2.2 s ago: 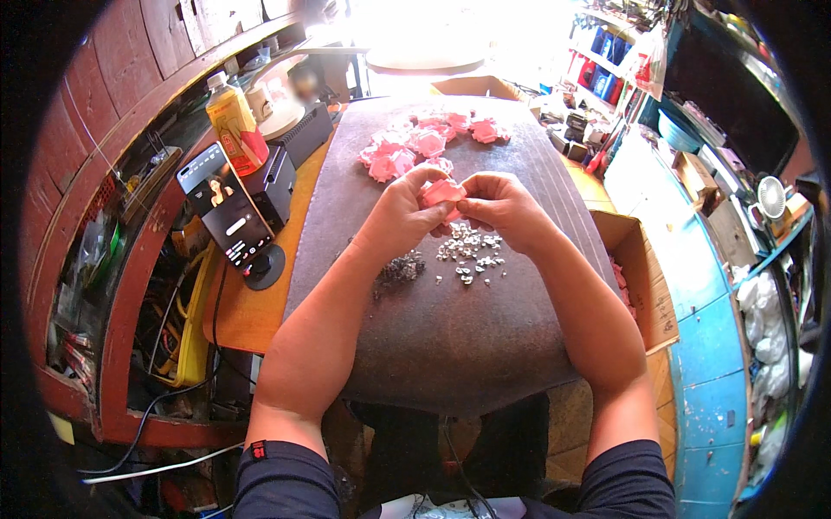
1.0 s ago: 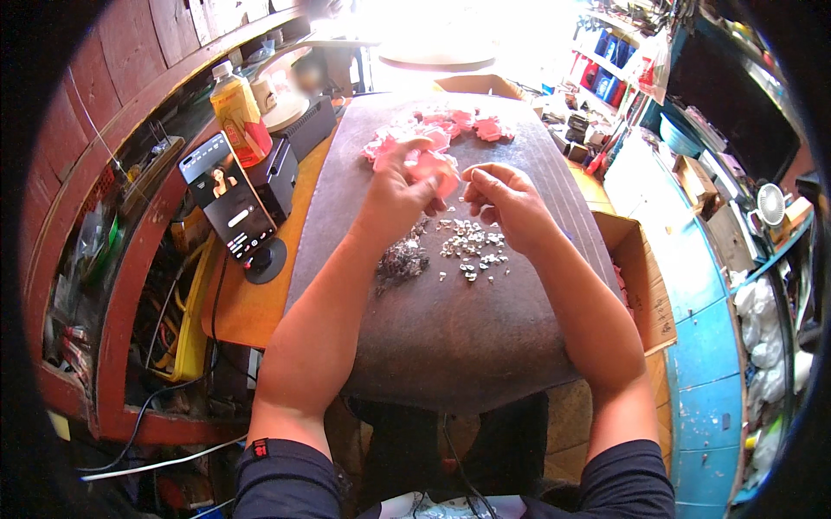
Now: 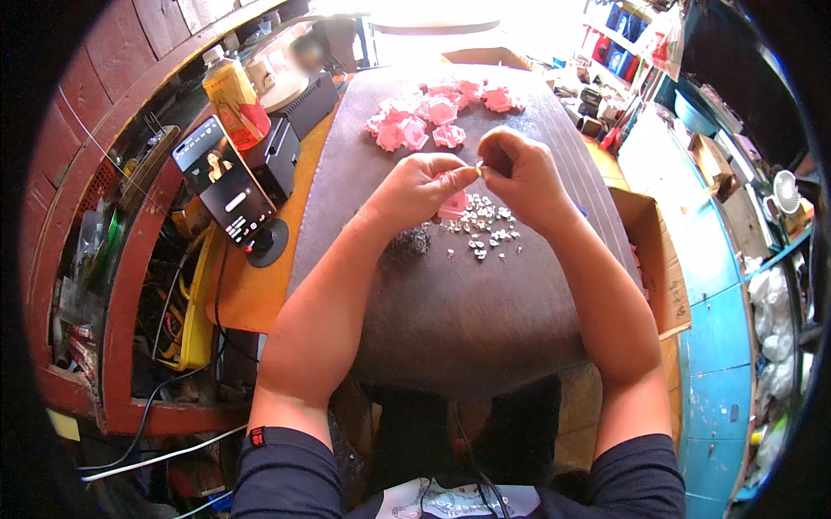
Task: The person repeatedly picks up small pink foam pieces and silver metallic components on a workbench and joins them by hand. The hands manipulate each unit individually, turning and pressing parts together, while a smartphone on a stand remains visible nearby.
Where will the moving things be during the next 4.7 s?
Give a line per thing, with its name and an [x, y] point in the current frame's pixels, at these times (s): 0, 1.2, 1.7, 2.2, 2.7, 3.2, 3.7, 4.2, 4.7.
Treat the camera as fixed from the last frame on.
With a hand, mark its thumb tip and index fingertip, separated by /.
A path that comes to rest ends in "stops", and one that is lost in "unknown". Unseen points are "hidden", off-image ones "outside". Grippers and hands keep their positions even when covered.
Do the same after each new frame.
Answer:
pink foam flower: [452, 204] [447, 208] [454, 168] [458, 177] [459, 175] [453, 158] [452, 155] [463, 146] [647, 264]
left hand: [475, 171]/[469, 180] [473, 186]/[469, 183] [442, 164]/[463, 142] [449, 174]/[471, 148] [452, 174]/[472, 152] [445, 152]/[461, 133] [459, 165]/[458, 135] [458, 153]/[453, 129] [405, 135]/[404, 129]
right hand: [484, 171]/[483, 156] [473, 176]/[475, 179] [474, 173]/[474, 173] [469, 180]/[468, 183] [468, 180]/[474, 184] [473, 169]/[474, 164] [461, 167]/[460, 170] [479, 152]/[470, 167] [465, 148]/[471, 129]

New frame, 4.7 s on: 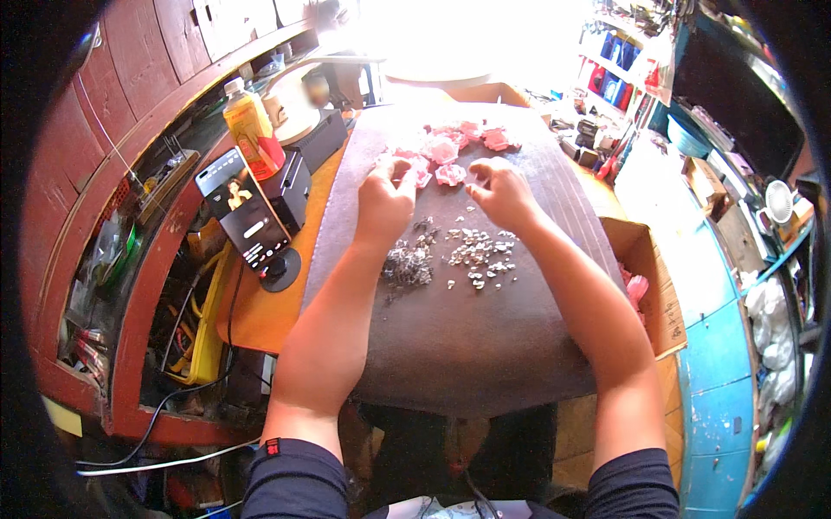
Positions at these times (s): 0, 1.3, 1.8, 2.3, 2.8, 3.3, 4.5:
pink foam flower: [451, 174] [438, 191] [444, 221] [451, 224] [454, 225] [450, 197] [450, 197]
left hand: [409, 174]/[408, 168] [429, 182]/[430, 169] [443, 201]/[447, 202] [454, 193]/[464, 205] [458, 197]/[465, 202] [442, 192]/[445, 175] [456, 203]/[447, 177]
right hand: [464, 186]/[469, 168] [465, 215]/[467, 216] [470, 201]/[472, 202] [462, 198]/[460, 191] [468, 196]/[469, 196] [469, 202]/[470, 202] [464, 200]/[458, 197]

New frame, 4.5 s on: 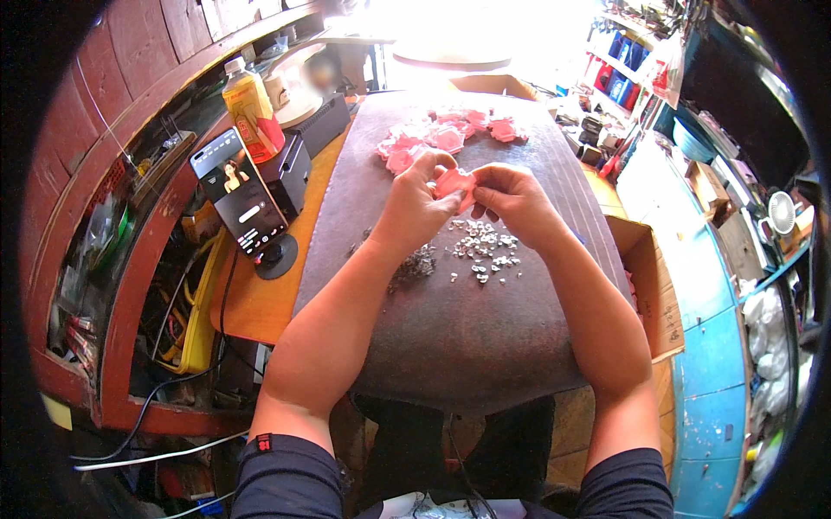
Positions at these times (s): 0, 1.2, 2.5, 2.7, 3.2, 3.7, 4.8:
pink foam flower: [454, 187] [460, 193] [436, 180] [440, 182] [449, 186] [458, 190] [458, 193]
left hand: [461, 193]/[453, 166] [463, 201]/[462, 177] [436, 168]/[436, 157] [460, 206]/[463, 194] [462, 204]/[461, 198] [443, 188]/[456, 167] [448, 187]/[458, 168]

